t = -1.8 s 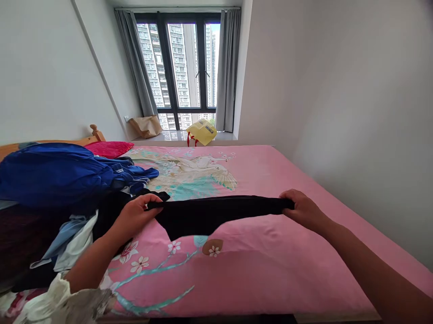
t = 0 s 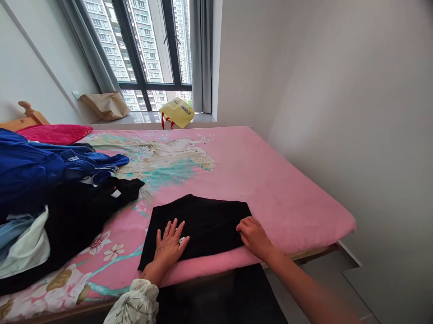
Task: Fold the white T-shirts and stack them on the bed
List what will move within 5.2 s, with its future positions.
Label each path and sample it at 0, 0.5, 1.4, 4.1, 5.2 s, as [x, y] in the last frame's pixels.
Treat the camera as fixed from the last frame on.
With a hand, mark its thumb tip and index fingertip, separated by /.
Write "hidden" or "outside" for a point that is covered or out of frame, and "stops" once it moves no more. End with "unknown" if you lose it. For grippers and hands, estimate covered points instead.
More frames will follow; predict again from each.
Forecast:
black garment with white CHINA print: [200, 229] [199, 228] [201, 228] [201, 228] [227, 220]
left hand: [187, 237]/[183, 223] [186, 238]/[183, 223] [185, 215]/[183, 206] [180, 255]/[186, 247] [256, 210]/[252, 198]
right hand: [245, 232]/[239, 232] [246, 237]/[242, 238] [219, 230]/[217, 218] [220, 210]/[219, 201] [277, 224]/[268, 214]

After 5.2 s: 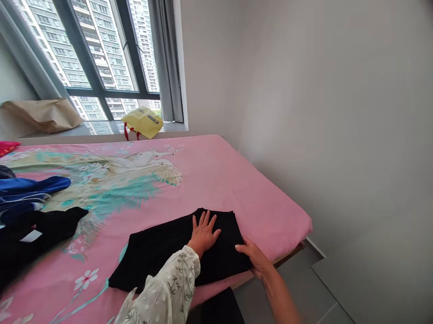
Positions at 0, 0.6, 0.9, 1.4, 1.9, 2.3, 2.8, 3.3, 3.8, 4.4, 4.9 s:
black garment with white CHINA print: [186, 250] [164, 259] [157, 262] [162, 256] [161, 259] [151, 261] [146, 263] [148, 267] [149, 265] [153, 263] [143, 265]
left hand: [221, 229]/[218, 215] [114, 259]/[134, 253] [142, 262]/[135, 247] [145, 250]/[141, 239] [145, 247]/[152, 236] [125, 252]/[135, 236] [131, 261]/[138, 244] [111, 297]/[99, 316] [131, 232]/[131, 243] [126, 233]/[127, 234] [111, 279]/[109, 259]
right hand: [237, 246]/[231, 234] [131, 279]/[148, 248] [140, 299]/[137, 276] [151, 313]/[150, 281] [143, 292]/[135, 277] [115, 311]/[112, 287] [132, 303]/[137, 275] [120, 315]/[111, 290] [118, 296]/[114, 275] outside/[86, 312] [167, 283]/[177, 257]

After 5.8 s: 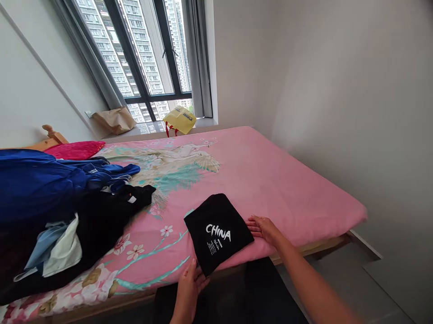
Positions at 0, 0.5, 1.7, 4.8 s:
black garment with white CHINA print: [218, 232] [218, 233] [218, 226] [276, 156]
left hand: [197, 258]/[200, 257] [197, 259]/[195, 257] [195, 224]/[200, 227] [264, 158]/[253, 157]
right hand: [251, 215]/[250, 220] [249, 217]/[248, 221] [220, 255]/[205, 244] [298, 153]/[298, 152]

